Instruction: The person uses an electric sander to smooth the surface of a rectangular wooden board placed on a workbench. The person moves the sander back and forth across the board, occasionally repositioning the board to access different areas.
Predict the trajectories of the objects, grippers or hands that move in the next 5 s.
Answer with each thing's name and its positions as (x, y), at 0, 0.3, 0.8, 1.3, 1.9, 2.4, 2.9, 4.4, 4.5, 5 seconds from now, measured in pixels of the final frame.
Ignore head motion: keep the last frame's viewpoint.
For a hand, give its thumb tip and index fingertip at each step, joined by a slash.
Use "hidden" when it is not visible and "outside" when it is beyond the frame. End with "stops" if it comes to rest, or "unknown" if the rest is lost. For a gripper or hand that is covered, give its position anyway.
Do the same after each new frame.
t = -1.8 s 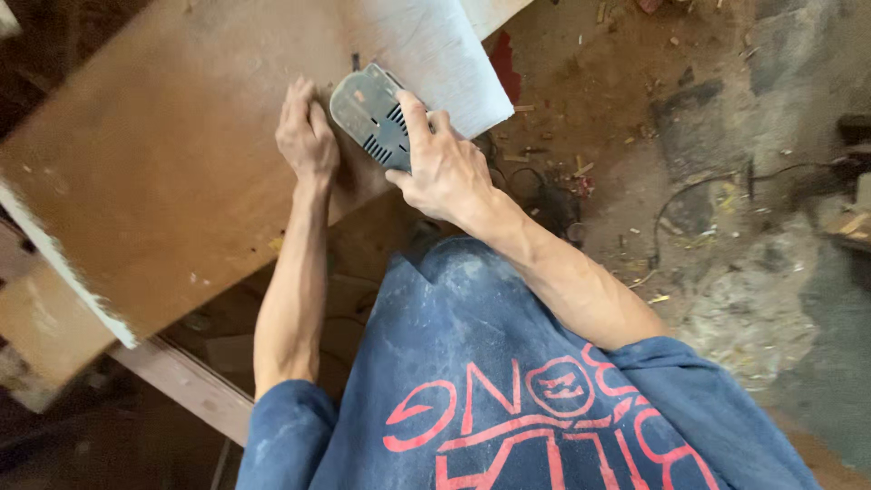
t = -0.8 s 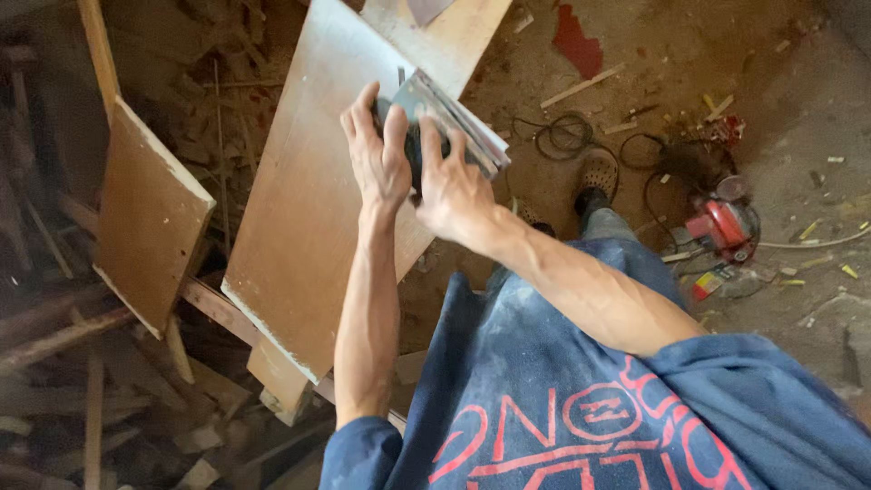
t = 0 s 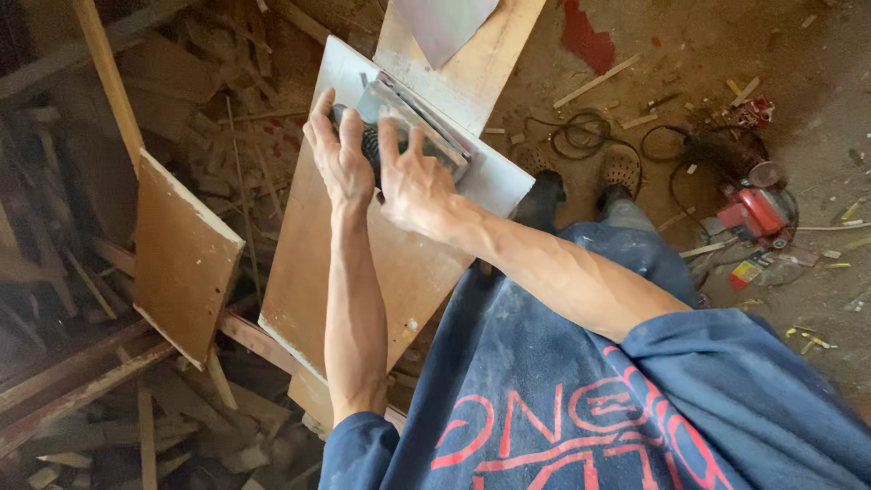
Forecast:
grey-blue electric sander: (401, 133) (388, 126) (378, 199) (396, 282) (369, 341) (355, 250) (440, 169) (308, 335) (303, 330) (315, 325)
left hand: (348, 111)/(329, 90) (337, 99)/(318, 79) (343, 184)/(319, 163) (362, 252)/(335, 236) (319, 325)/(296, 312) (386, 296)/(358, 291) (419, 285)/(386, 285) (384, 338)/(358, 344) (387, 335)/(360, 341) (377, 348)/(357, 345)
right hand: (394, 204)/(393, 117) (380, 196)/(384, 107) (374, 264)/(378, 179) (396, 311)/(391, 251) (374, 358)/(354, 311) (370, 254)/(319, 202) (458, 171)/(420, 146) (323, 343)/(259, 310) (320, 337)/(252, 305) (345, 346)/(287, 288)

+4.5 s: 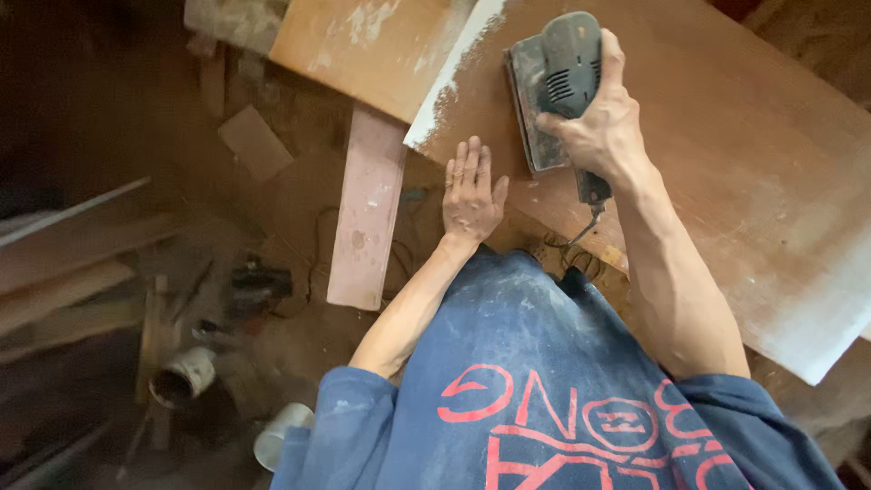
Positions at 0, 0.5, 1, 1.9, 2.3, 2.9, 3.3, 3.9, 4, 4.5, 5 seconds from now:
grey-blue electric sander: (561, 98) (773, 190) outside outside outside outside outside outside outside outside outside
left hand: (504, 180)/(483, 148) (527, 186)/(511, 158) (861, 256)/(841, 224) outside outside outside outside outside outside (854, 265)/(835, 261) (641, 191)/(594, 210)
right hand: (545, 119)/(609, 23) (601, 177)/(699, 99) (758, 327)/(863, 313) outside outside outside outside outside outside outside outside

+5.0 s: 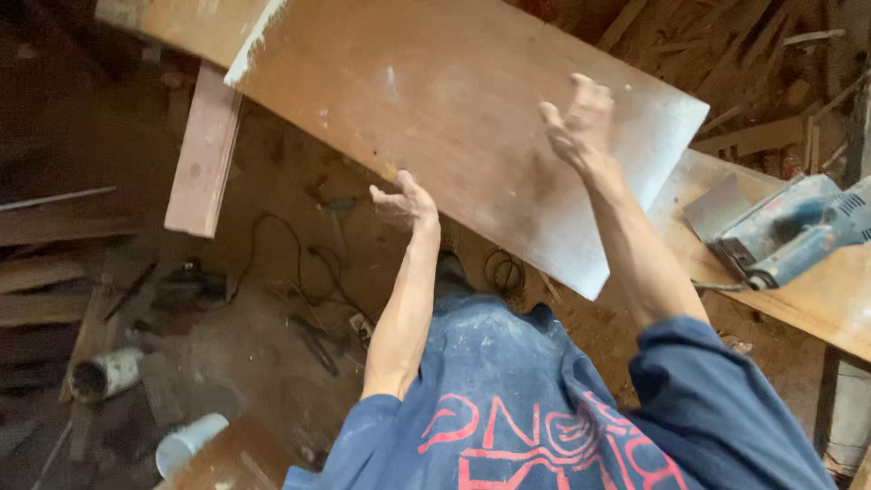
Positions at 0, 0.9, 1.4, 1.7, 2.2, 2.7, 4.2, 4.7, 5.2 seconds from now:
grey-blue electric sander: (789, 229) (789, 229) (789, 229) (789, 229) (789, 229) (789, 229) (648, 219) (584, 194) (638, 243)
brown rectangular wooden board with white ends: (463, 116) (490, 128) (425, 26) outside (424, 48) (417, 68) (361, 59) stops
left hand: (404, 171)/(373, 188) (387, 177)/(398, 193) (243, 36)/(250, 60) outside outside outside (420, 115)/(425, 86) (424, 163)/(426, 143) (448, 145)/(453, 124)
right hand: (551, 109)/(581, 78) (528, 1)/(541, 27) outside outside (424, 164)/(426, 167) (375, 166)/(371, 168) (690, 262)/(694, 274) (606, 197)/(634, 205) (619, 267)/(669, 278)

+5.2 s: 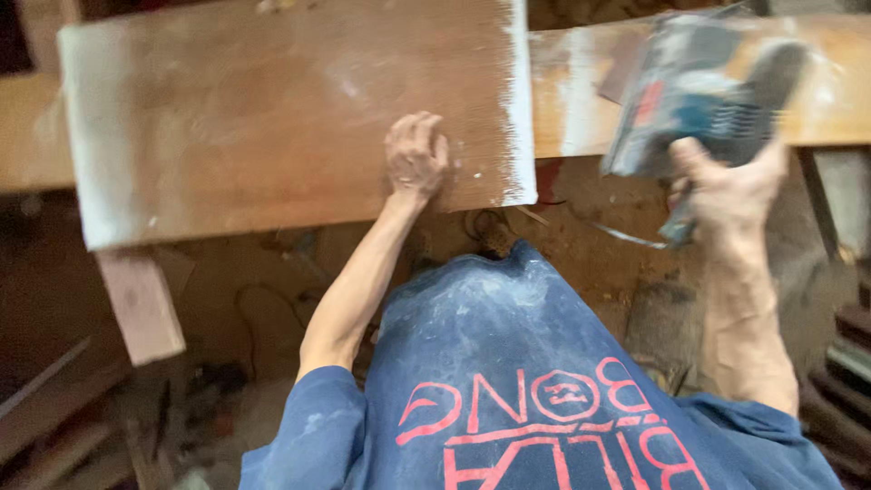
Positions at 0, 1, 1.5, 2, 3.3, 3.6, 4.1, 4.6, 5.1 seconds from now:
grey-blue electric sander: (701, 109) (527, 73) (570, 132) (515, 16) (547, 104) (541, 73) outside outside (514, 2)
left hand: (440, 136)/(433, 114) (426, 130)/(410, 98) (423, 137)/(400, 100) (429, 129)/(409, 89) (434, 129)/(421, 97) (437, 130)/(421, 97) (424, 113)/(404, 80) (424, 114)/(399, 79) (413, 98)/(395, 75)
right hand: (679, 137)/(738, 112) (460, 102)/(530, 58) (466, 164)/(541, 105) (438, 58)/outside (474, 135)/(520, 78) (473, 104)/(522, 44) outside outside (458, 29)/outside

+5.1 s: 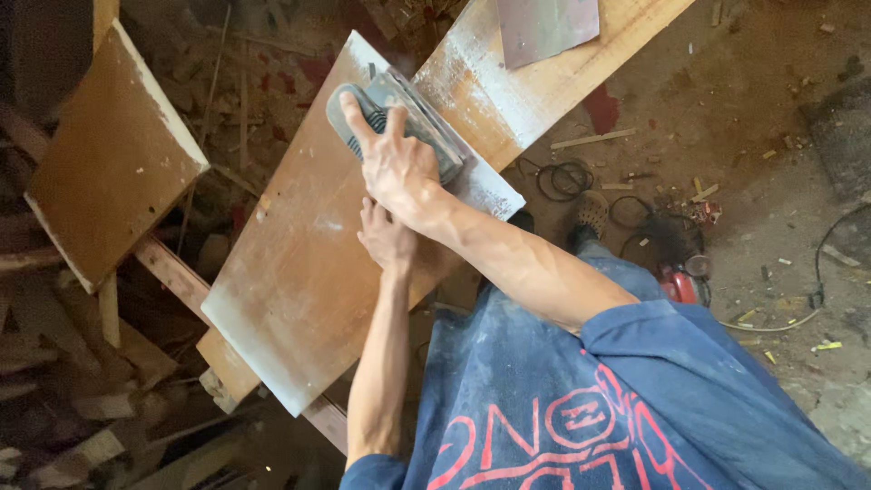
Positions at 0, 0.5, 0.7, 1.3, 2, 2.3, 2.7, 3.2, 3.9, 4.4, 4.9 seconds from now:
grey-blue electric sander: (395, 129) (453, 185) (452, 188) (434, 176) (436, 185) (437, 187) (438, 185) (439, 182) (438, 174) (436, 193) (443, 199)
left hand: (398, 204)/(377, 194) (400, 151)/(402, 139) (390, 151)/(398, 146) (370, 136)/(377, 135) (372, 140)/(376, 140) (373, 148)/(378, 147) (373, 140)/(378, 140) (378, 137)/(380, 136) (375, 129)/(381, 127) (373, 154)/(384, 150) (376, 160)/(387, 156)
right hand: (381, 159)/(350, 91) (437, 232)/(414, 167) (439, 239)/(423, 169) (445, 242)/(422, 174) (436, 251)/(422, 180) (439, 255)/(426, 185) (429, 247)/(425, 178) (432, 251)/(430, 178) (429, 238)/(429, 165) (437, 260)/(428, 190) (439, 270)/(434, 200)

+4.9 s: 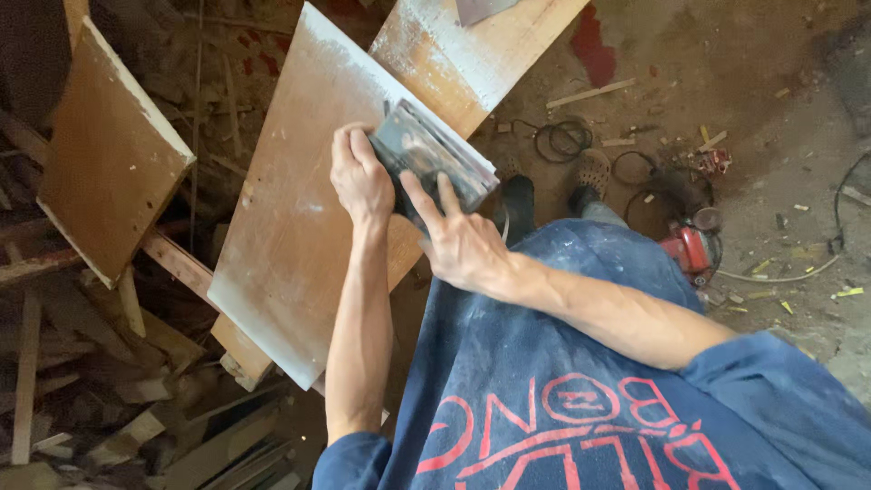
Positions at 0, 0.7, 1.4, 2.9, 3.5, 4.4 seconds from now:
grey-blue electric sander: (425, 163) (444, 165) (445, 164) (435, 165) (366, 110) (448, 169)
left hand: (351, 128)/(364, 123) (374, 133)/(386, 131) (371, 128)/(383, 125) (360, 134)/(372, 130) (286, 60)/(303, 59) (377, 131)/(391, 129)
right hand: (425, 238)/(411, 165) (443, 245)/(431, 171) (438, 241)/(429, 167) (434, 241)/(417, 165) (379, 177)/(349, 98) (445, 248)/(437, 170)

